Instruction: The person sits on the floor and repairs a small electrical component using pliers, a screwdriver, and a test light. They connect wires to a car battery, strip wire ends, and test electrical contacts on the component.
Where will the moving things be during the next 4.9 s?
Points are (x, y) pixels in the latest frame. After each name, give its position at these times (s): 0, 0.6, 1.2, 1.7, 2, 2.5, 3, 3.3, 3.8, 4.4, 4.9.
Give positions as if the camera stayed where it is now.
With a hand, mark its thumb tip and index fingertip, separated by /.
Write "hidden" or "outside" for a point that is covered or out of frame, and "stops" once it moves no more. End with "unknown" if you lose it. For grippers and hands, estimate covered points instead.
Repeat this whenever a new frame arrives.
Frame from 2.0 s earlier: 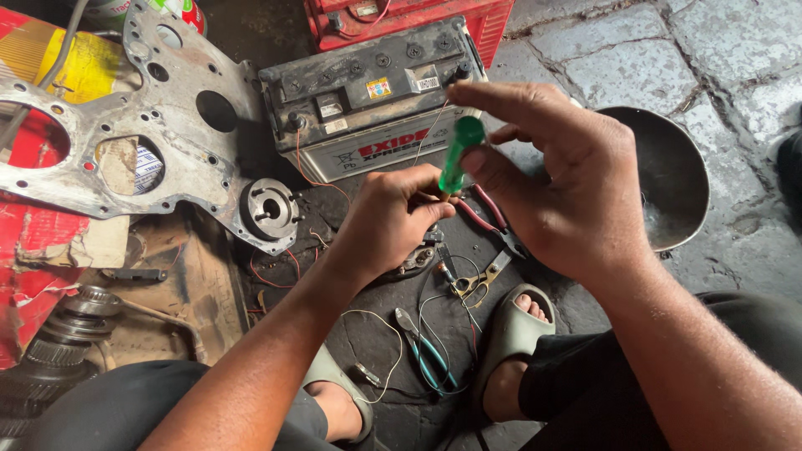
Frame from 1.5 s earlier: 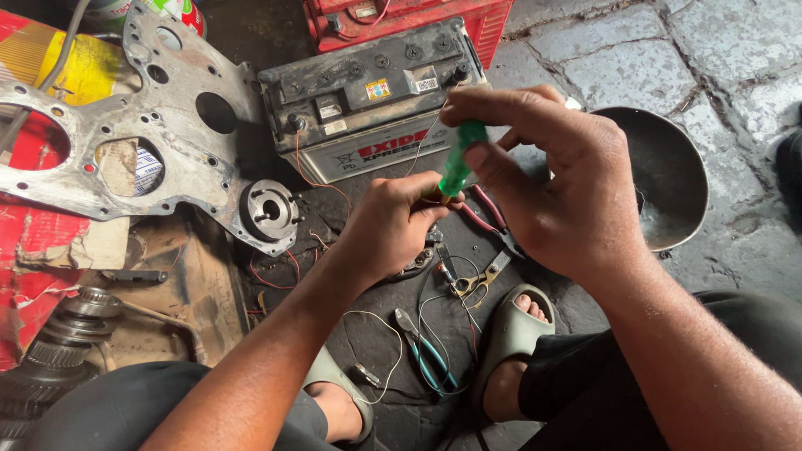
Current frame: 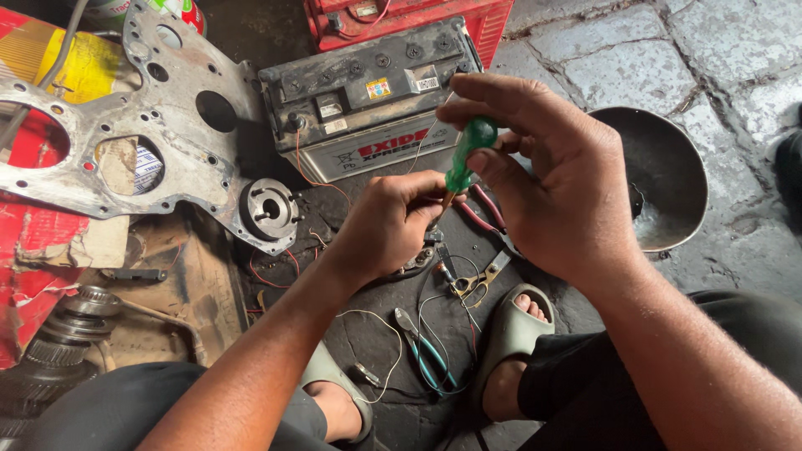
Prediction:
green-handled screwdriver: (460, 177) (458, 181) (455, 175) (460, 171) (459, 171) (457, 172) (457, 168) (437, 162) (384, 103) (361, 93) (381, 104)
left hand: (446, 207)/(455, 191) (454, 207)/(458, 185) (449, 204)/(457, 190) (452, 207)/(453, 186) (456, 207)/(442, 193) (443, 211)/(447, 201) (442, 215)/(447, 203) (441, 207)/(448, 189) (403, 151)/(406, 134) (383, 146)/(386, 138) (414, 166)/(421, 164)
right hand: (468, 165)/(460, 88) (459, 172)/(443, 114) (474, 169)/(448, 100) (467, 167)/(455, 84) (454, 197)/(453, 149) (447, 197)/(435, 161) (444, 196)/(435, 160) (480, 174)/(464, 160) (443, 225)/(423, 215) (443, 220)/(424, 211) (443, 174)/(438, 165)

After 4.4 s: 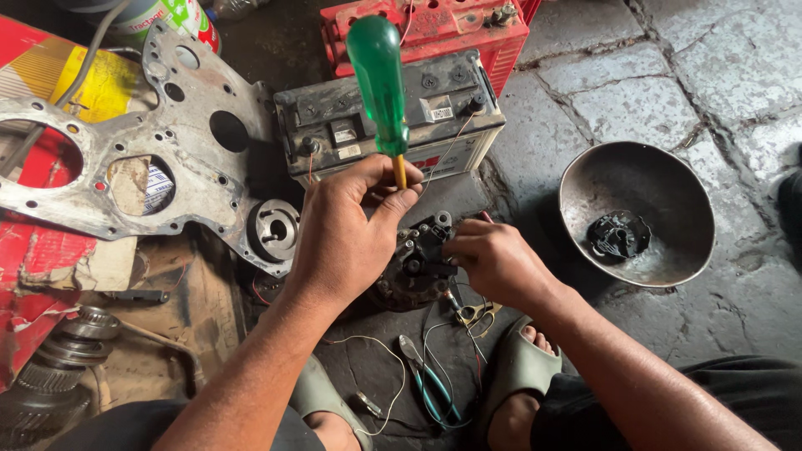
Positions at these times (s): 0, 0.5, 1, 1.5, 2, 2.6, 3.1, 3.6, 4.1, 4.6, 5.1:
green-handled screwdriver: (392, 138) (411, 148) (414, 160) (409, 170) (412, 167) (419, 176) (421, 174) (420, 173) (420, 174) (426, 179) (432, 182)
left hand: (412, 192)/(415, 183) (442, 212)/(449, 209) (448, 222)/(454, 223) (435, 226)/(439, 234) (449, 220)/(455, 224) (440, 211)/(432, 238) (439, 206)/(427, 241) (438, 204)/(433, 235) (436, 206)/(425, 243) (440, 210)/(421, 249) (447, 223)/(442, 230)
right hand: (462, 260)/(442, 251) (470, 219)/(464, 210) (459, 228)/(453, 210) (451, 236)/(438, 197) (460, 230)/(452, 205) (458, 259)/(455, 250) (456, 260)/(449, 250) (458, 262)/(453, 252) (458, 260)/(450, 251) (462, 260)/(458, 251) (467, 235)/(459, 235)

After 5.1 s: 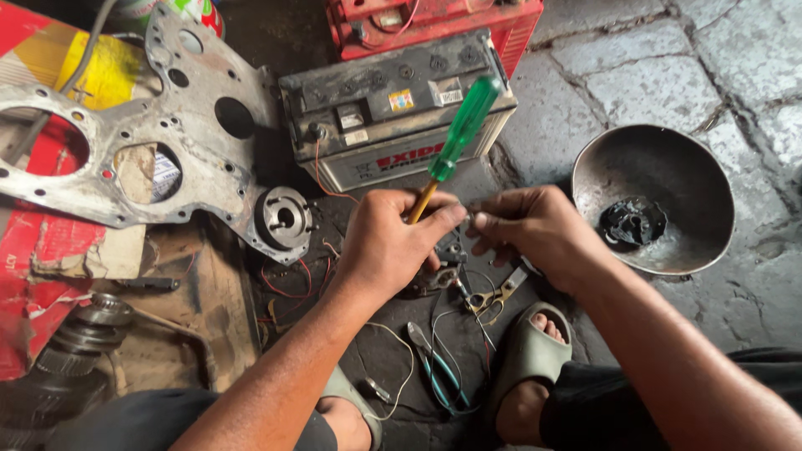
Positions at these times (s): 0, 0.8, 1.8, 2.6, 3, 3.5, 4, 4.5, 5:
green-handled screwdriver: (442, 167) (404, 144) (133, 180) (338, 172) (406, 183) (390, 139) (368, 158) (350, 175) (340, 215)
metal alternator: (434, 268) (434, 268) (434, 268) (434, 268) (434, 268) (421, 256) (420, 256) (417, 255) (408, 257)
left hand: (458, 209)/(453, 217) (454, 217)/(436, 208) (235, 203)/(230, 243) (350, 184)/(371, 214) (393, 202)/(390, 221) (378, 175)/(371, 170) (355, 186)/(351, 189) (339, 207)/(333, 207) (342, 248)/(326, 238)
right hand: (478, 222)/(470, 222) (462, 216)/(458, 218) (306, 332)/(311, 316) (471, 199)/(469, 179) (433, 218)/(422, 191) (430, 228)/(425, 215) (446, 229)/(443, 215) (452, 236)/(441, 218) (457, 238)/(448, 225)

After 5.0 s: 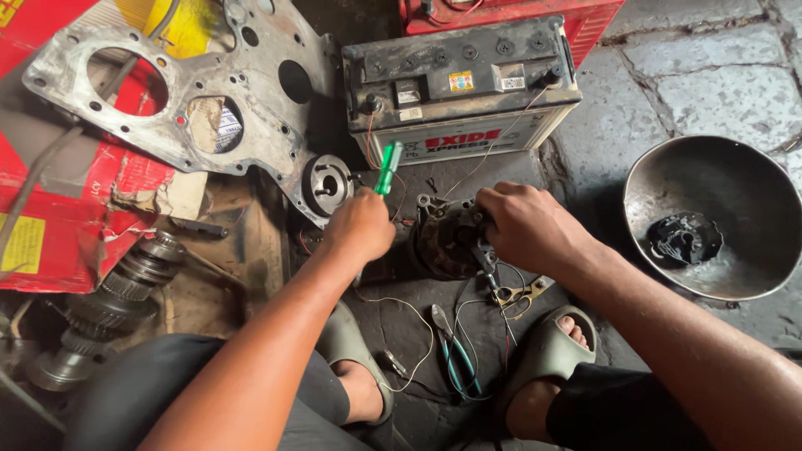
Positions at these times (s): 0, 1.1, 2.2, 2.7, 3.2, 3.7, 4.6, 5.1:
green-handled screwdriver: (382, 188) (353, 247) stops
metal alternator: (441, 239) (446, 233) (452, 228) (452, 229) (452, 228) (452, 229) (455, 223) (456, 223)
left hand: (379, 220)/(365, 209) (414, 192)/(395, 186) (457, 272)/(413, 201) (452, 269)/(410, 201) (453, 271)/(410, 200) (449, 269)/(410, 200) (416, 246)/(425, 189) (415, 250)/(426, 188)
right hand: (496, 226)/(489, 211) (491, 221)/(494, 203) (491, 217)/(482, 196) (487, 218)/(489, 200) (489, 218)/(487, 201) (489, 220)/(486, 198) (492, 228)/(503, 210) (492, 225)/(504, 211)

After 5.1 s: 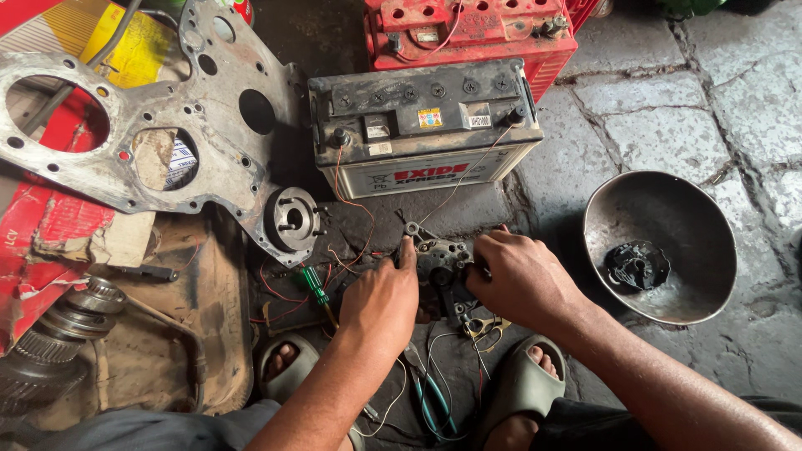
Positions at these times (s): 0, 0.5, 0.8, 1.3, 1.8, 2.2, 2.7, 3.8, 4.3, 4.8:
left hand: (391, 301)/(401, 234) (390, 299)/(401, 234) (391, 299)/(400, 234) (391, 295)/(400, 233) (402, 305)/(401, 235) (464, 267)/(470, 253) (471, 258)/(473, 242) (485, 288)/(497, 270) (363, 279)/(366, 271) (369, 304)/(355, 315)
right hand: (472, 276)/(484, 261) (473, 275)/(479, 260) (470, 273)/(483, 263) (471, 278)/(480, 268) (481, 263)/(485, 249) (496, 240)/(490, 244) (489, 244)/(481, 253) (488, 283)/(480, 307) (513, 293)/(506, 271) (531, 285)/(537, 242)

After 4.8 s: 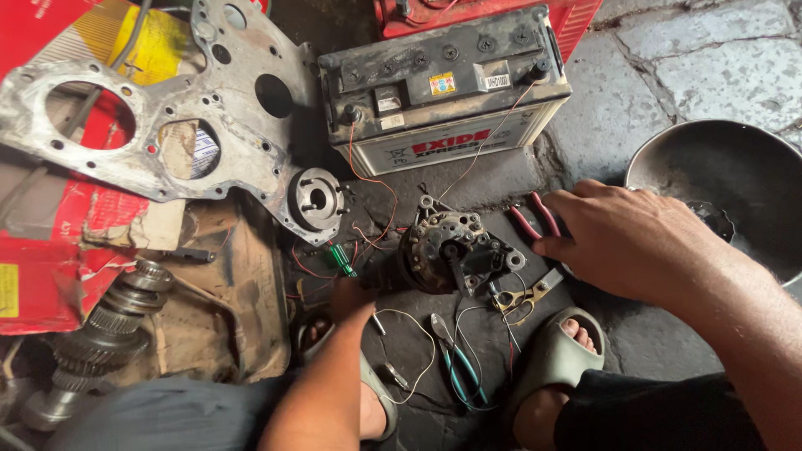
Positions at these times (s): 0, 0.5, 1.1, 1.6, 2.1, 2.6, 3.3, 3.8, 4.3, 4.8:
metal alternator: (440, 251) (440, 251) (440, 251) (446, 253) (447, 264) (450, 289) stops
black regulator and brush holder: (477, 261) (477, 261) (476, 272) (469, 266) (471, 271) (538, 208) (512, 268) (507, 269) (503, 234) (499, 231)
left hand: (390, 275)/(378, 286) (378, 224)/(364, 228) (442, 315)/(434, 219) (420, 286)/(432, 217) (430, 294)/(435, 217) (456, 267)/(447, 188) (526, 337)/(488, 237) (522, 333)/(482, 233) (478, 288)/(466, 211) (464, 273)/(458, 219)
right hand: (539, 247)/(549, 202) (524, 274)/(527, 213) (446, 315)/(501, 227) (448, 314)/(491, 252) (465, 321)/(490, 240) (512, 271)/(559, 164) (534, 356)/(459, 206) (549, 363)/(460, 208) (478, 309)/(528, 165) (492, 297)/(529, 161)

